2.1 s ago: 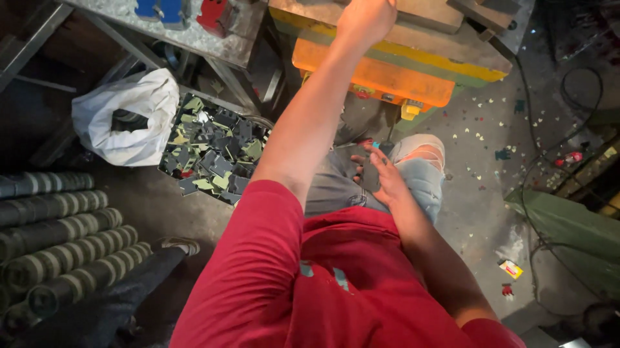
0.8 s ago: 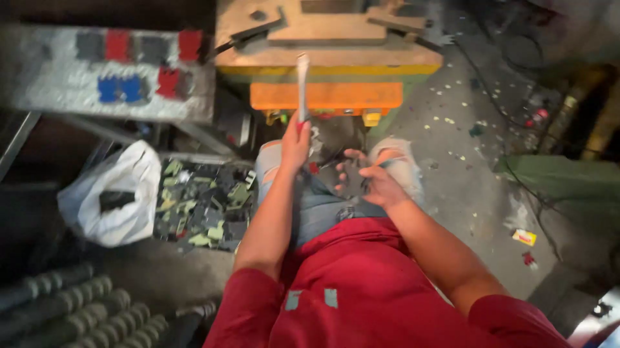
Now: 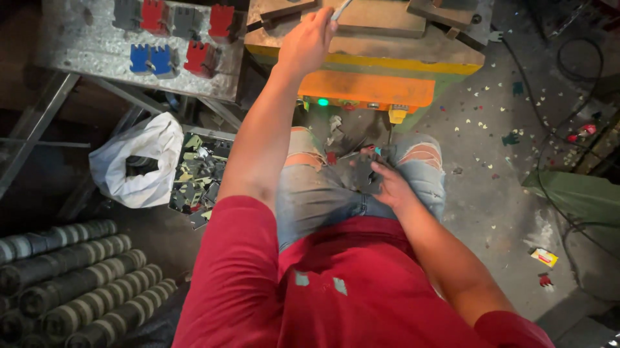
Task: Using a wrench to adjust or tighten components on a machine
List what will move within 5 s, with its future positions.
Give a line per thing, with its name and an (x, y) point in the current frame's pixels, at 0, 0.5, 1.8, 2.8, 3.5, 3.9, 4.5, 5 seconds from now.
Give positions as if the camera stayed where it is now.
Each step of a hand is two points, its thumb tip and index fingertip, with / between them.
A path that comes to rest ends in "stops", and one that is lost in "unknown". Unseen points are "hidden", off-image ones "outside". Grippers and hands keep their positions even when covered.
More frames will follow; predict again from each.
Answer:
silver ratchet wrench: (341, 10) (336, 11) (221, 142) (340, 29) (335, 46) (333, 54) (344, 46) (332, 17)
stack of gray notched metal plates: (369, 175) (365, 177) (363, 166) (364, 179) (369, 178) (420, 151) (388, 168) (374, 170)
left hand: (333, 27)/(330, 16) (335, 15)/(331, 12) (230, 167)/(233, 159) (334, 54)/(333, 43) (335, 20)/(334, 19) (332, 91)/(331, 78) (332, 76)/(335, 60) (335, 20)/(331, 14)
right hand: (373, 167)/(362, 152) (372, 167)/(362, 152) (372, 152)/(359, 142) (370, 157)/(361, 150) (371, 158)/(364, 152) (437, 150)/(429, 123) (401, 158)/(389, 140) (382, 162)/(373, 149)

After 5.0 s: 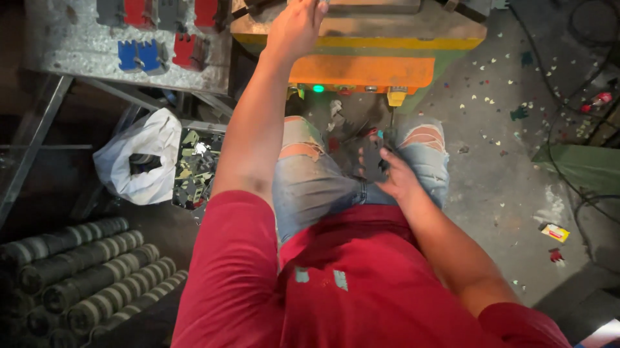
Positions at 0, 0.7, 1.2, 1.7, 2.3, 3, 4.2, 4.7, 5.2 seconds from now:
silver ratchet wrench: (322, 4) (290, 62) (273, 95) (242, 169) (335, 10) (314, 1) (342, 4) outside (244, 130)
stack of gray notched metal plates: (375, 161) (375, 163) (412, 136) (408, 121) (380, 162) (380, 166) (378, 163) (376, 163) (424, 132)
left hand: (325, 7)/outside (312, 5)/(308, 1) (267, 125)/(269, 118) (244, 197)/(241, 185) (331, 34)/(331, 34) (314, 8)/(319, 13) (330, 32)/(328, 16) outside (241, 160)/(242, 149)
right hand: (383, 153)/(373, 139) (381, 156)/(373, 139) (437, 125)/(423, 108) (430, 109)/(421, 90) (390, 144)/(380, 134) (386, 153)/(380, 138) (387, 155)/(379, 138) (388, 154)/(377, 139) (449, 122)/(439, 101)

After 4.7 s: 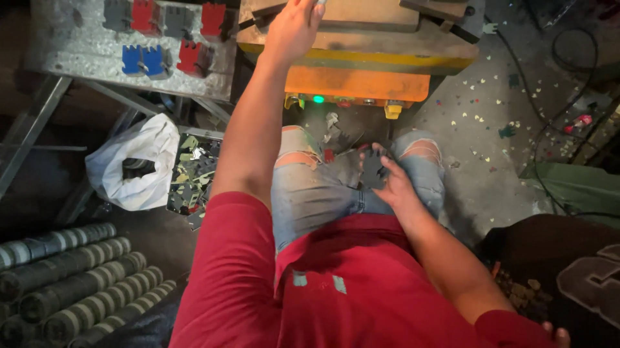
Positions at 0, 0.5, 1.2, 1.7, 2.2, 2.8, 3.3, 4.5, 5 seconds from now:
silver ratchet wrench: (321, 3) (244, 133) (350, 160) (340, 3) outside (322, 73) (329, 98) outside (267, 50)
stack of gray notched metal plates: (373, 169) (420, 141) (386, 131) (378, 177) (380, 177) (386, 164) (386, 163) (389, 167) (394, 161)
left hand: (320, 10)/(318, 1) (241, 162)/(242, 151) (322, 192)/(326, 171) (336, 17)/(336, 23) (338, 3)/(337, 8) (326, 108)/(321, 92) (336, 124)/(332, 96) outside/(303, 16) (261, 82)/(267, 79)
right hand: (384, 161)/(374, 146) (443, 132)/(434, 111) (400, 127)/(394, 101) (382, 161)/(376, 153) (385, 157)/(379, 151) (393, 159)/(385, 137) (402, 153)/(392, 137) (402, 154)/(394, 141) (409, 154)/(403, 139)

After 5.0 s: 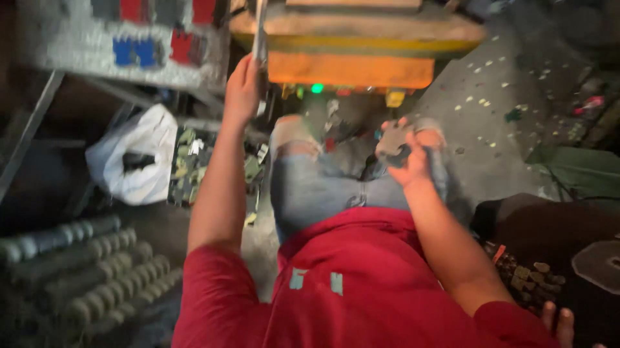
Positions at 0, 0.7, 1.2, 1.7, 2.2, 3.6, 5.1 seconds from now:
silver ratchet wrench: (259, 29) (211, 187) (288, 113) (331, 22) hidden (342, 46) (154, 164)
stack of gray notched metal plates: (394, 144) (387, 122) (379, 128) (369, 164) (367, 171) (364, 174) (357, 160)
left hand: (254, 63)/(260, 61) (206, 211)/(205, 209) (274, 158)/(274, 142) (324, 47)/(326, 42) outside (329, 83)/(333, 64) (167, 180)/(169, 181)
right hand: (409, 137)/(404, 121) (404, 114)/(395, 96) (393, 122)/(385, 101) (374, 145)/(368, 135) (362, 159)/(358, 147) (357, 159)/(349, 153) (369, 149)/(355, 130)

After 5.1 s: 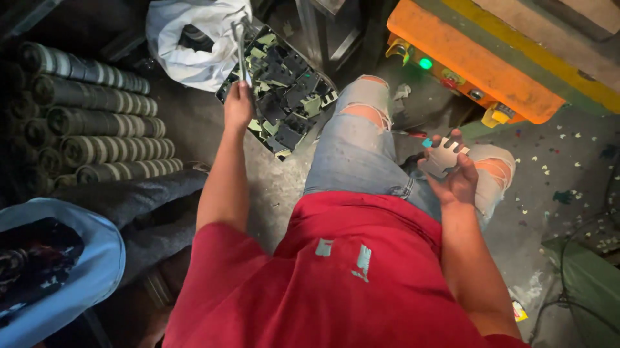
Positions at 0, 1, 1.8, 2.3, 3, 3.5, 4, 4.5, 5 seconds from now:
silver ratchet wrench: (241, 58) outside (479, 53) (457, 78) (533, 10) outside (360, 23) (257, 52) (252, 59)
stack of gray notched metal plates: (443, 159) (438, 174) (438, 172) (528, 170) (476, 170) (473, 166) (465, 169) (467, 152) (460, 143)
left hand: (246, 81)/(244, 83) (520, 7)/(516, 7) outside (443, 111)/(448, 90) (501, 42)/(516, 12) outside outside (266, 79)/(261, 77) (256, 81)/(253, 81)
right hand: (464, 155)/(459, 129) (452, 158)/(449, 143) (451, 158)/(448, 145) (557, 179)/(565, 135) (498, 170)/(499, 145) (495, 167)/(493, 142) (491, 160)/(481, 145) (493, 147)/(489, 129) (481, 134)/(479, 116)

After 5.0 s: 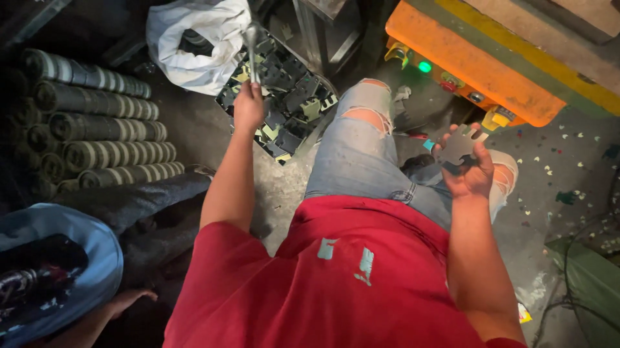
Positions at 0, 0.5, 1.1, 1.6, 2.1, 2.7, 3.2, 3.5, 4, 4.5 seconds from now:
silver ratchet wrench: (253, 62) (367, 91) hidden hidden (447, 59) (501, 52) (492, 32) (487, 20) (479, 0) (220, 113)
stack of gray notched metal plates: (459, 149) (467, 134) (434, 177) (431, 178) (434, 178) (441, 182) (440, 174) (441, 175) (442, 174) (450, 166)
left hand: (256, 84)/(254, 84) (338, 129)/(342, 122) outside outside (430, 97)/(431, 81) (458, 80)/(476, 60) outside outside (466, 13)/(468, 5) (236, 134)/(239, 133)
right hand: (480, 140)/(478, 122) (488, 126)/(488, 108) (439, 162)/(436, 150) (436, 161)/(432, 150) (440, 162)/(440, 149) (452, 178)/(452, 154) (451, 167)/(452, 151) (453, 168)/(453, 153) (454, 169)/(451, 154) (483, 155)/(463, 140)

